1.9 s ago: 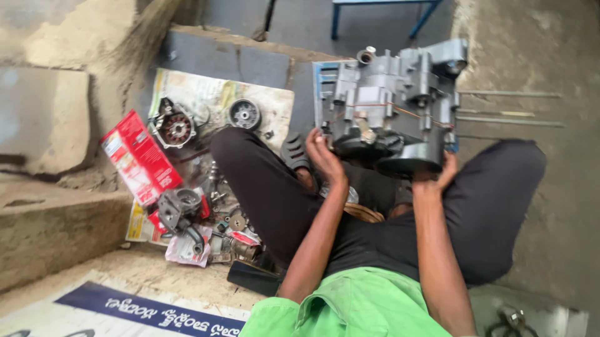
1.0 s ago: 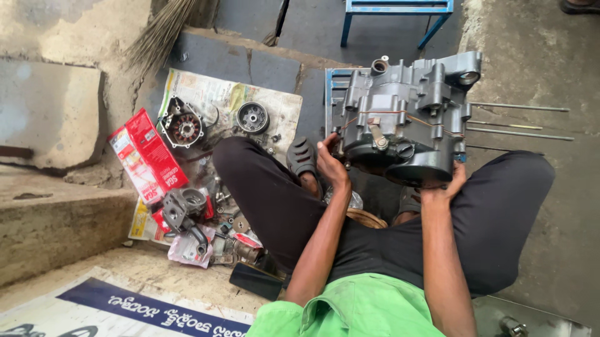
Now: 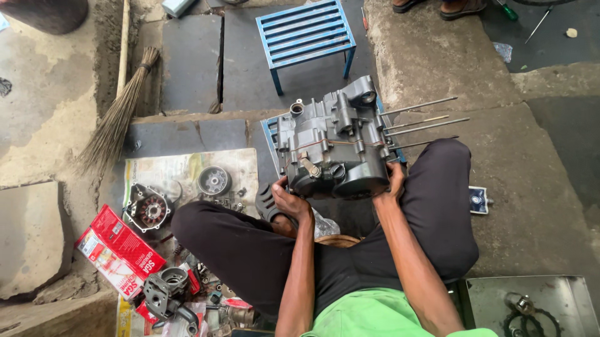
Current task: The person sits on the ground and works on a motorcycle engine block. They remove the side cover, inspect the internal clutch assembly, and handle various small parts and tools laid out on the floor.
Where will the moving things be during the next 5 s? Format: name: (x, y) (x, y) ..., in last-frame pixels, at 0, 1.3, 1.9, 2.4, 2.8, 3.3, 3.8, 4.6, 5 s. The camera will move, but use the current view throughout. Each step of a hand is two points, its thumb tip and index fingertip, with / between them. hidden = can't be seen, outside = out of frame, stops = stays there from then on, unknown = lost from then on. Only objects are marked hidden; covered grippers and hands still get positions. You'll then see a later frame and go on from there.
right hand: (393, 150)/(383, 150) (393, 149)/(381, 147) (392, 151)/(379, 150) (389, 168)/(389, 163) (377, 184)/(386, 161) (390, 155)/(385, 155) (383, 148)/(389, 155) (376, 146)/(406, 127) (364, 145)/(382, 123)

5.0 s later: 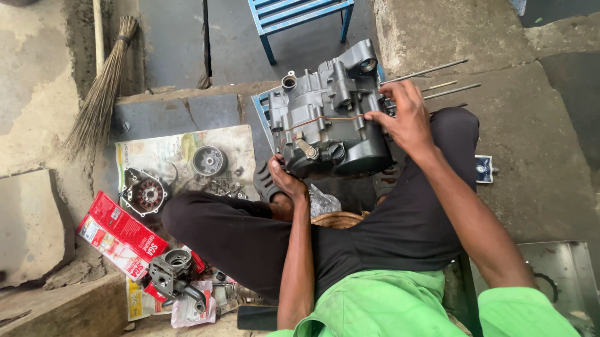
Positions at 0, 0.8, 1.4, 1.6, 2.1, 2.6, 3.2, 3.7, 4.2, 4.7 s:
dark grey engine side cover: (336, 151) (334, 149) (336, 149) (333, 150) (336, 148) (338, 147) (339, 147) (343, 150) (348, 151) (359, 145)
left hand: (273, 162)/(282, 157) (269, 158)/(282, 153) (268, 159)/(282, 153) (268, 160)/(282, 154) (279, 158)/(290, 151) (279, 164)/(289, 159) (279, 164)/(290, 154) (281, 172)/(292, 165) (273, 171)/(287, 156) (283, 166)/(293, 154)
right hand: (365, 117)/(384, 92) (390, 131)/(389, 128) (387, 126)/(389, 131) (387, 128)/(389, 131) (386, 126)/(388, 127) (389, 126)/(390, 127) (390, 126)/(392, 130) (394, 129)/(398, 136) (412, 132)/(400, 131) (426, 126)/(413, 127)

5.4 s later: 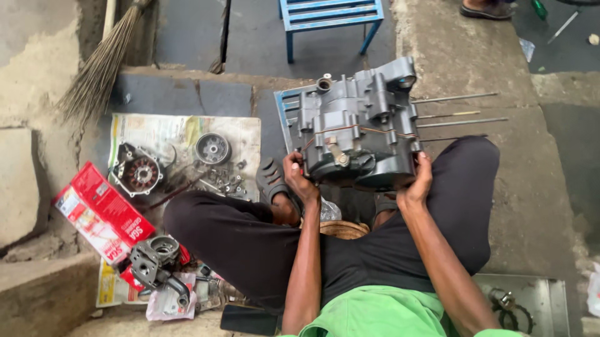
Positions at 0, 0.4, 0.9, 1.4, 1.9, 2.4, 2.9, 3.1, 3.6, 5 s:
dark grey engine side cover: (360, 162) (358, 163) (353, 165) (346, 165) stops
left hand: (294, 164)/(301, 158) (291, 164)/(299, 161) (298, 180)/(294, 161) (311, 193)/(290, 162) (304, 191)/(289, 162) (309, 193)/(287, 160) (308, 191)/(288, 161) (309, 191)/(288, 160) (309, 190)/(286, 160) (272, 168)/(290, 162)
right hand: (424, 153)/(415, 150) (418, 158)/(413, 151) (422, 157)/(412, 151) (410, 162)/(400, 157) (401, 161)/(396, 153) (414, 150)/(412, 145) (411, 150)/(407, 140) (408, 151)/(406, 140) (408, 145)/(405, 137) (413, 158)/(398, 154)

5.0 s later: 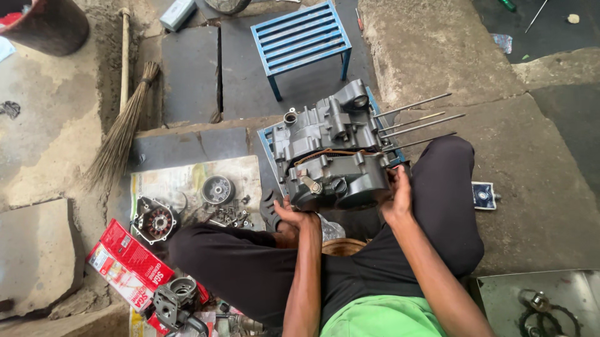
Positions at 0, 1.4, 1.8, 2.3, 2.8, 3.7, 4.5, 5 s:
dark grey engine side cover: (337, 183) (350, 199) (355, 191) (354, 195) (352, 195) (359, 255) (342, 256) (351, 273)
left hand: (270, 198)/(286, 190) (287, 205)/(293, 198) (281, 202)/(297, 195) (280, 192)/(287, 177) (280, 193)/(302, 187) (277, 249)/(294, 233) (251, 209)/(279, 211) (300, 191)/(335, 205)
right hand: (398, 166)/(384, 165) (403, 180)/(396, 178) (409, 173)/(397, 170) (407, 174)/(399, 175) (402, 173)/(396, 174) (418, 218)/(402, 217) (436, 237)/(409, 201) (372, 268)/(366, 254)

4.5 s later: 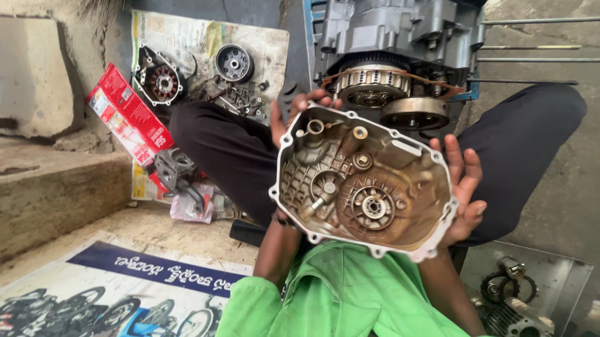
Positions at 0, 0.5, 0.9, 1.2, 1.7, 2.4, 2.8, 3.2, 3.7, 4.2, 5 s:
dark grey engine side cover: (362, 185) (358, 202) (359, 205) (348, 205) (339, 207) (344, 203) (342, 203) (340, 208) (299, 210) (311, 204) (302, 218)
thin orange-brown gasket: (398, 69) (398, 69) (398, 69) (398, 69) (385, 65) (387, 60) (386, 53) (391, 55) (391, 55) (391, 55) (399, 61)
left hand: (271, 99)/(305, 113) (335, 95)/(372, 126) (346, 95)/(383, 127) (329, 105)/(363, 122) (295, 113)/(334, 97) (302, 116)/(329, 96) (300, 116)/(327, 95) (287, 122)/(321, 92) (201, 158)/(212, 126) (208, 144)/(202, 138) (374, 52)/(375, 24)
right hand: (485, 204)/(468, 152) (388, 207)/(389, 192) (356, 203)/(350, 189) (352, 210)/(352, 190) (401, 69)/(405, 62) (404, 60)/(406, 57) (403, 51)/(408, 45) (468, 161)/(452, 138) (427, 156)/(388, 138) (380, 168)/(364, 159) (339, 187)/(334, 159)

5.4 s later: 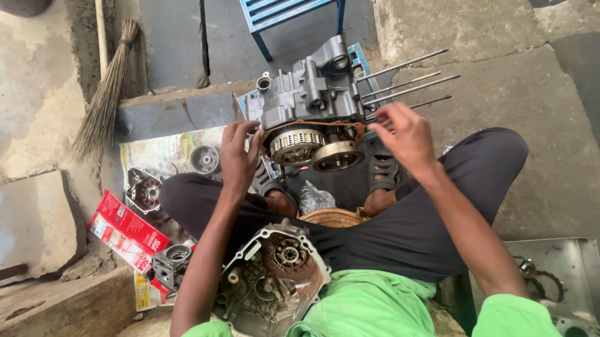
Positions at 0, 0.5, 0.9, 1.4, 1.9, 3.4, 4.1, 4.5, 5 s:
left hand: (260, 131)/(256, 123) (263, 136)/(260, 130) (268, 136)/(264, 133) (269, 141)/(265, 137) (269, 137)/(265, 133) (259, 146)/(253, 143) (263, 154)/(258, 155) (265, 156)/(260, 159) (266, 150)/(264, 148)
right hand: (372, 126)/(380, 117) (366, 126)/(371, 122) (368, 129)/(367, 122) (366, 133)/(368, 127) (374, 117)/(372, 114) (382, 119)/(383, 107) (366, 132)/(369, 131) (367, 122)/(371, 118) (376, 107)/(377, 103)

